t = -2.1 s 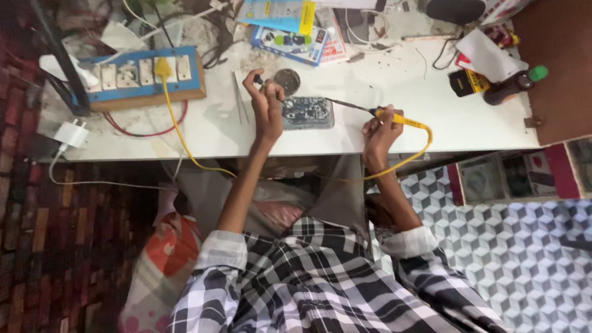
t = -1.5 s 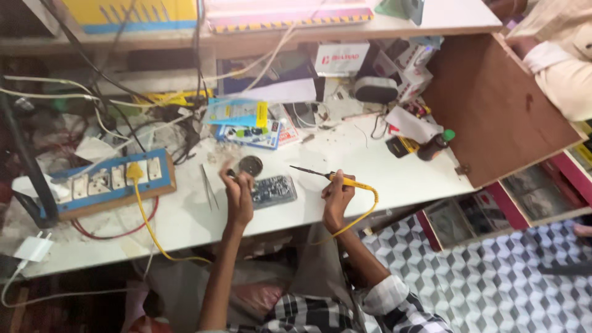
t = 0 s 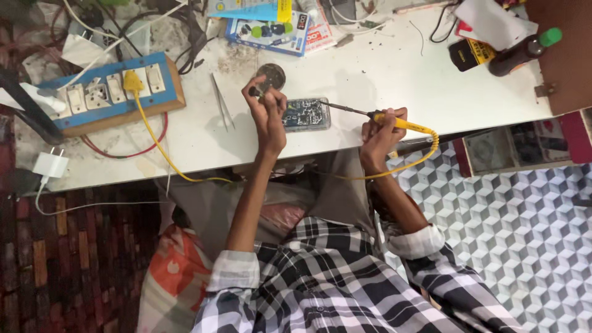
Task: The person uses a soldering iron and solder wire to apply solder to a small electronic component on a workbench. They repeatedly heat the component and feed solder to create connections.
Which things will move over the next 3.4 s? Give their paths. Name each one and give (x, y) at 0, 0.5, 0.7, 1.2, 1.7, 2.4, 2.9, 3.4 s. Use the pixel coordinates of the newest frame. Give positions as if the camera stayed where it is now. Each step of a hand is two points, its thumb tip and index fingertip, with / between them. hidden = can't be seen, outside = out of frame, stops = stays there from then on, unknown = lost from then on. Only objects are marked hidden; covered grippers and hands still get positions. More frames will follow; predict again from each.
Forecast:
yellow soldering iron: (378, 117) (371, 123) (380, 118) (382, 128) (386, 125) (384, 123) stops
small black and yellow-green screwdriver: (259, 94) (268, 93) (267, 96) (269, 101) (266, 95) hidden hidden hidden
left hand: (267, 92)/(264, 77) (278, 92)/(274, 79) (276, 96)/(270, 82) (280, 100)/(271, 87) (275, 95)/(270, 83) (282, 103)/(286, 109) (279, 100)/(285, 104) (285, 111)/(285, 112)
right hand: (390, 108)/(387, 118) (381, 114)/(381, 123) (394, 114)/(384, 113) (400, 117)/(391, 123) stops

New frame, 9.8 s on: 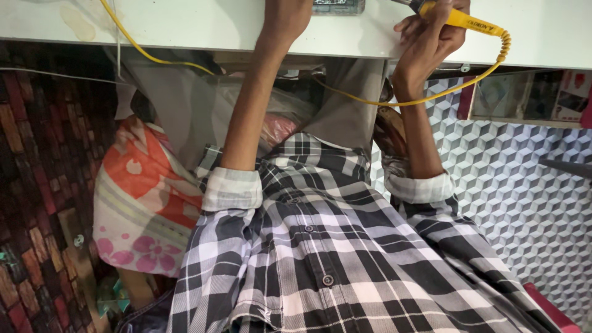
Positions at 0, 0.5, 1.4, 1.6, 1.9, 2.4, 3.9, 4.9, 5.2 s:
yellow soldering iron: (429, 8) (428, 12) (418, 6) (420, 9) (419, 15) (447, 18) outside (420, 6) (416, 5)
right hand: (450, 3)/(436, 5) outside/(437, 12) outside/(424, 8) outside/(425, 9) outside/(426, 10) (448, 26)/(454, 16) outside outside outside

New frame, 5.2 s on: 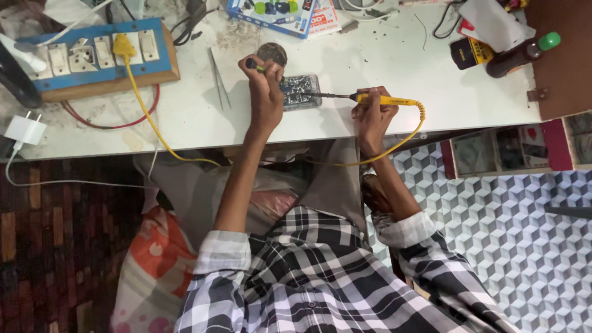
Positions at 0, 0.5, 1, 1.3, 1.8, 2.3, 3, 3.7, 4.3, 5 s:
yellow soldering iron: (364, 98) (365, 98) (365, 98) (365, 99) (366, 99) (363, 102) (365, 102) (367, 104) (379, 112) (377, 111)
right hand: (376, 87)/(360, 93) (378, 90)/(365, 96) (374, 87)/(366, 96) (377, 87)/(367, 97) (376, 89)/(367, 97) (373, 91)/(365, 100) (373, 92)/(364, 101) (377, 95)/(367, 106) (392, 102)/(381, 111) (388, 99)/(377, 108)

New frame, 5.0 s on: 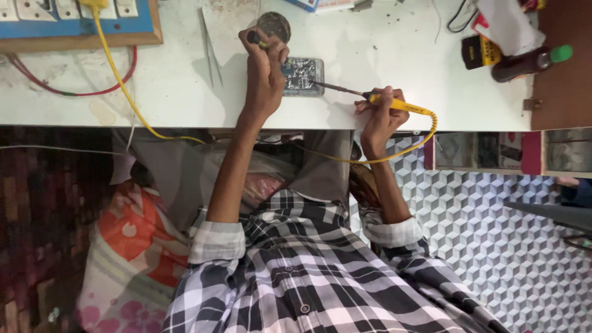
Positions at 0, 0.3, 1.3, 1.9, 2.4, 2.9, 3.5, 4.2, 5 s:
yellow soldering iron: (376, 98) (373, 97) (379, 99) (383, 99) (388, 95) (383, 92) (388, 82) stops
small black and yellow-green screwdriver: (262, 43) (263, 43) (262, 44) (268, 32) (283, 50) (296, 66) (311, 59) (292, 30) (289, 59)
opened phone with exposed circuit board: (290, 76) (290, 76) (290, 76) (268, 78) (290, 80) (317, 82) (324, 85) (312, 78) (308, 74)
left hand: (273, 43)/(266, 39) (274, 43)/(266, 37) (275, 46)/(267, 36) (277, 37)/(279, 25) (277, 76)/(256, 68) (302, 95)/(294, 64) (319, 84)/(303, 69) (300, 53)/(287, 43) (297, 85)/(282, 42)
right hand: (391, 87)/(377, 94) (387, 88)/(373, 94) (395, 92)/(381, 95) (400, 92)/(386, 96) (407, 93)/(392, 94) (400, 88)/(385, 92) (408, 79)/(392, 78) (407, 84)/(392, 85) (407, 82)/(390, 83)

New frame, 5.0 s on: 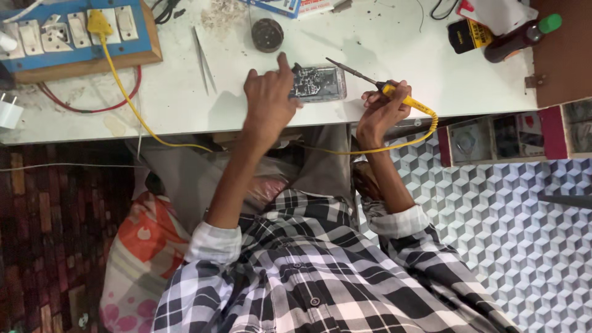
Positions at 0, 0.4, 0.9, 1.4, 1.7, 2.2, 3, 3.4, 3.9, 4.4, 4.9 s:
yellow soldering iron: (389, 90) (387, 95) (384, 94) (377, 99) (377, 98) (378, 103) (374, 96) (374, 93) (386, 102) stops
small black and yellow-green screwdriver: (292, 73) (281, 54) (273, 51) (276, 56) (279, 56) (278, 56) (278, 56) (278, 62) (274, 65) stops
left hand: (302, 96)/(284, 57) (290, 56)/(288, 36) (281, 56)/(284, 29) (281, 58)/(290, 39) (286, 58)/(295, 44) (289, 63)/(292, 76) (284, 58)/(293, 54) (284, 64)/(294, 61) (281, 59)/(290, 61) (280, 63)/(288, 66) (279, 67)/(288, 68)
right hand: (408, 85)/(392, 87) (406, 87)/(390, 91) (404, 88)/(388, 91) (394, 87)/(381, 96) (395, 87)/(382, 96) (396, 90)/(384, 100) (391, 84)/(381, 97) (391, 81)/(380, 92) (401, 87)/(390, 98) (401, 93)/(390, 103) (402, 93)/(391, 104)

